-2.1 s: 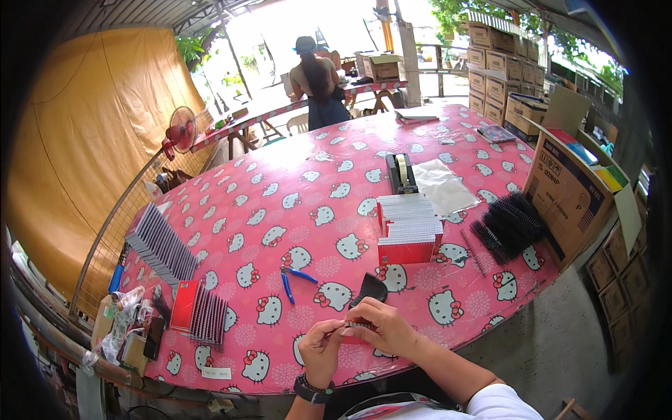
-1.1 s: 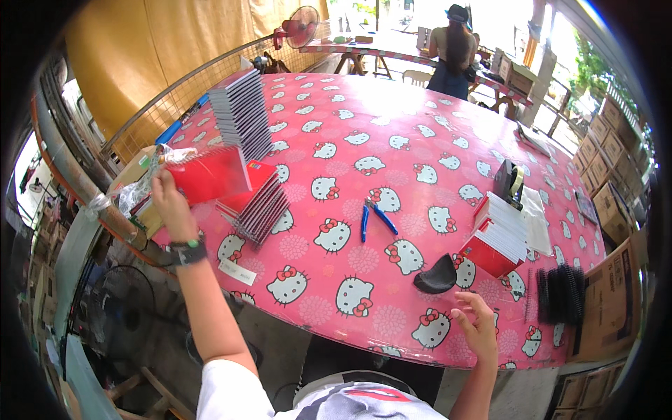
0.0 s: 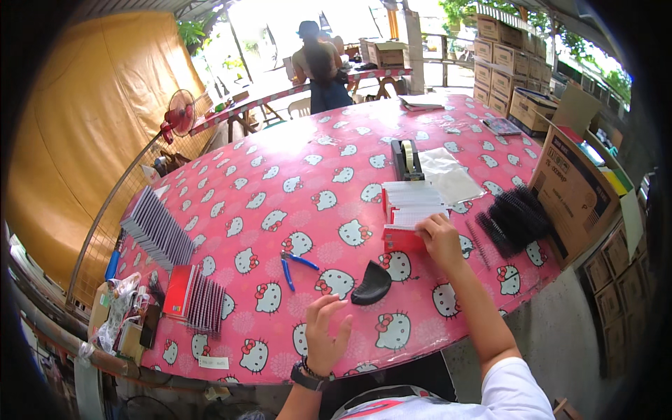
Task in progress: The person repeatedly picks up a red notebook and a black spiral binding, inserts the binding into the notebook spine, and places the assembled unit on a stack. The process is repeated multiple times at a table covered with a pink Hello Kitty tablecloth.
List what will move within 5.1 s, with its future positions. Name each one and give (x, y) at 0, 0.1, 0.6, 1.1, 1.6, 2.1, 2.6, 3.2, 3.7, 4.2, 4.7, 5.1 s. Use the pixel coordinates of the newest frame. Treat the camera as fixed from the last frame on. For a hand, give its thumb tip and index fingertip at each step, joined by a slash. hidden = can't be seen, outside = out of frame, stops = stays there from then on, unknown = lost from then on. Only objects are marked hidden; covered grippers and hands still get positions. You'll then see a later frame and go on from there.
red notebook: (404, 239) (386, 271) (383, 321) (378, 318) (377, 317) (376, 320) (361, 323) (355, 327) (357, 335) (348, 330) stops
black curved tool: (372, 285) (372, 285) (372, 285) (372, 285) (372, 285) (372, 285) (372, 285) (368, 286) (393, 317) (386, 313) (374, 313) (360, 313)
black spiral binding coil: (477, 244) (477, 244) (477, 244) (458, 262) (437, 282) (412, 302) (401, 319) (410, 337) (398, 345) (394, 342) (395, 332) (382, 331)
left hand: (349, 318)/(340, 303) (346, 328)/(332, 311) (369, 327)/(383, 308) (361, 325)/(374, 307) (370, 319)/(375, 305) (367, 323)/(376, 308) (383, 327)/(384, 311) (391, 336)/(387, 325) (369, 342)/(361, 332) (360, 333)/(323, 302) (356, 330)/(339, 318) (357, 331)/(338, 318)
right hand: (417, 236)/(417, 232) (403, 275)/(404, 269) (429, 280)/(428, 273) (532, 206)/(531, 194) (395, 295)/(392, 286) (403, 312)/(398, 304) (397, 317)/(386, 303) (367, 305)/(365, 277) (400, 330)/(390, 320) (389, 324)/(380, 317) (380, 313)/(367, 310) (365, 315)/(358, 311)

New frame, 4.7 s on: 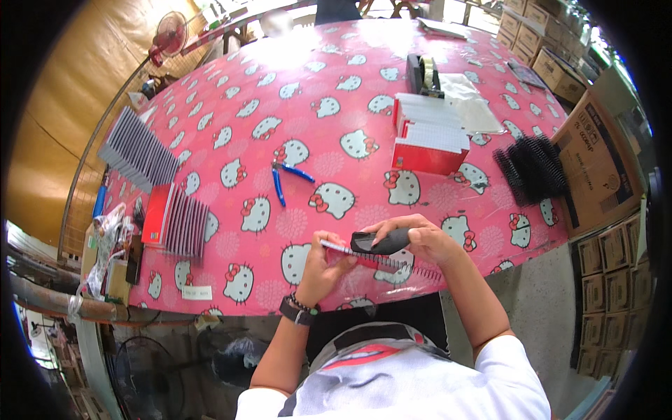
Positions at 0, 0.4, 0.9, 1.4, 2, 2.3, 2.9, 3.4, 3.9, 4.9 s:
red notebook: (352, 254) (350, 256) (364, 257) (343, 263) (184, 219) (159, 205) (160, 199) (153, 213) stops
red notebook: (426, 160) (426, 160) (426, 160) (426, 160) (426, 160) (426, 160) (417, 157) (360, 240) (378, 237) (369, 244)
black curved tool: (380, 241) (363, 240) (386, 204) (386, 204) (386, 204) (383, 218) (361, 186) stops
black spiral binding coil: (397, 266) (383, 263) (358, 235) (349, 248) hidden hidden hidden hidden hidden hidden
left hand: (355, 259)/(336, 242) (355, 259)/(335, 242) (353, 246)/(343, 234) (339, 257)/(331, 246) (145, 217)/(154, 207) (169, 171)/(167, 169) (178, 219)/(142, 184) (360, 243)/(355, 216) (365, 238)/(373, 224) (363, 246)/(367, 233)
right hand: (387, 242)/(371, 237) (369, 243)/(360, 237) (359, 252)/(358, 227) (334, 259)/(343, 238) (373, 222)/(380, 179) (394, 212)/(393, 189) (419, 154)/(421, 138) (378, 238)/(377, 229) (404, 204)/(400, 202) (415, 226)/(408, 219)

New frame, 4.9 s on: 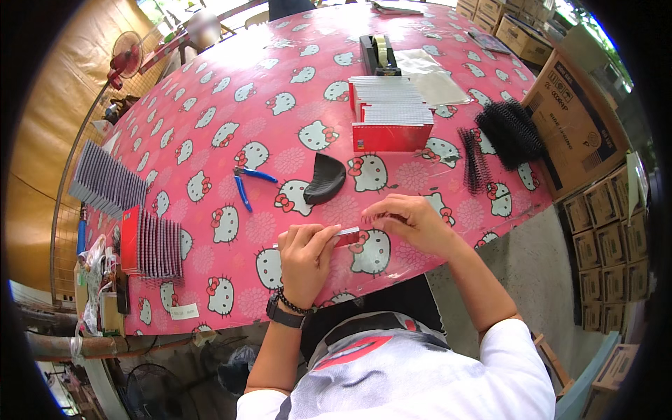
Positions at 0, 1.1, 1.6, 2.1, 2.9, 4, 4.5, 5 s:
red notebook: (338, 238) (335, 239) (335, 243) (327, 242) (313, 250) (319, 260) (310, 253) (311, 254)
black curved tool: (326, 180) (326, 180) (326, 180) (326, 180) (345, 196) (361, 256) (345, 247) (323, 231)
black spiral binding coil: (393, 217) (372, 251) (379, 225) (375, 234) (389, 254) (388, 264) (370, 259) (337, 252)
left hand: (334, 240)/(335, 227) (334, 235)/(334, 226) (335, 241)/(337, 232) (353, 243)/(349, 230) (356, 259)/(351, 248) (345, 267)/(325, 232) (330, 259)/(299, 239) (333, 258)/(301, 240)
right hand: (384, 212)/(374, 206) (378, 228)/(369, 220) (368, 234)/(365, 222) (367, 237)/(356, 222) (351, 216)/(343, 190) (363, 250)/(350, 241) (362, 245)/(343, 241) (333, 238)/(323, 233)

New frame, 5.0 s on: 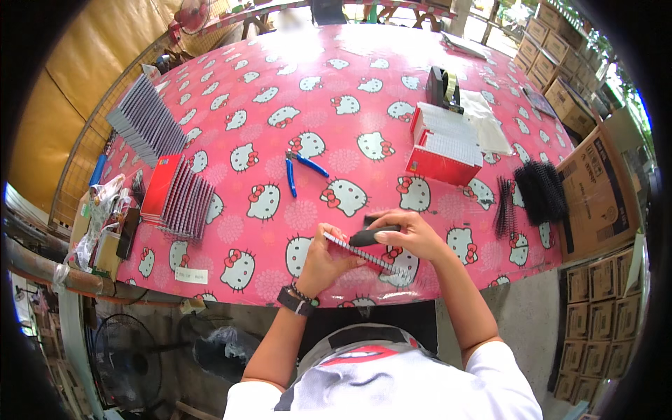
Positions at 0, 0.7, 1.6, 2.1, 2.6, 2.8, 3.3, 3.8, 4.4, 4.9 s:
red notebook: (351, 252) (366, 245) (341, 266) (162, 184) stops
red notebook: (439, 168) (439, 168) (439, 168) (439, 168) (433, 165) (437, 158) (365, 262) (354, 251) (346, 250) (351, 246)
black curved tool: (373, 233) (375, 211) (375, 211) (370, 219) (361, 210) stops
black spiral binding coil: (370, 257) (362, 225) (333, 244) hidden hidden hidden hidden hidden hidden hidden
black spiral binding coil: hidden hidden hidden hidden hidden hidden (506, 207) (510, 195) (487, 205) (411, 241)
left hand: (364, 262)/(338, 237) (364, 240)/(353, 225) (340, 242)/(334, 237) (146, 203)/(133, 205) (178, 193)/(171, 177) (208, 186)/(192, 165) (351, 257)/(356, 245) (360, 259)/(377, 246) (365, 255)/(372, 245) (371, 253)/(375, 242)
right hand: (378, 242)/(365, 236) (361, 237)/(361, 217) (345, 248)/(346, 232) (373, 240)/(369, 208) (446, 165)/(446, 154) (449, 160)/(450, 153) (388, 259)/(390, 248) (487, 195)/(495, 193) (474, 216)/(475, 184) (398, 248)/(388, 235)

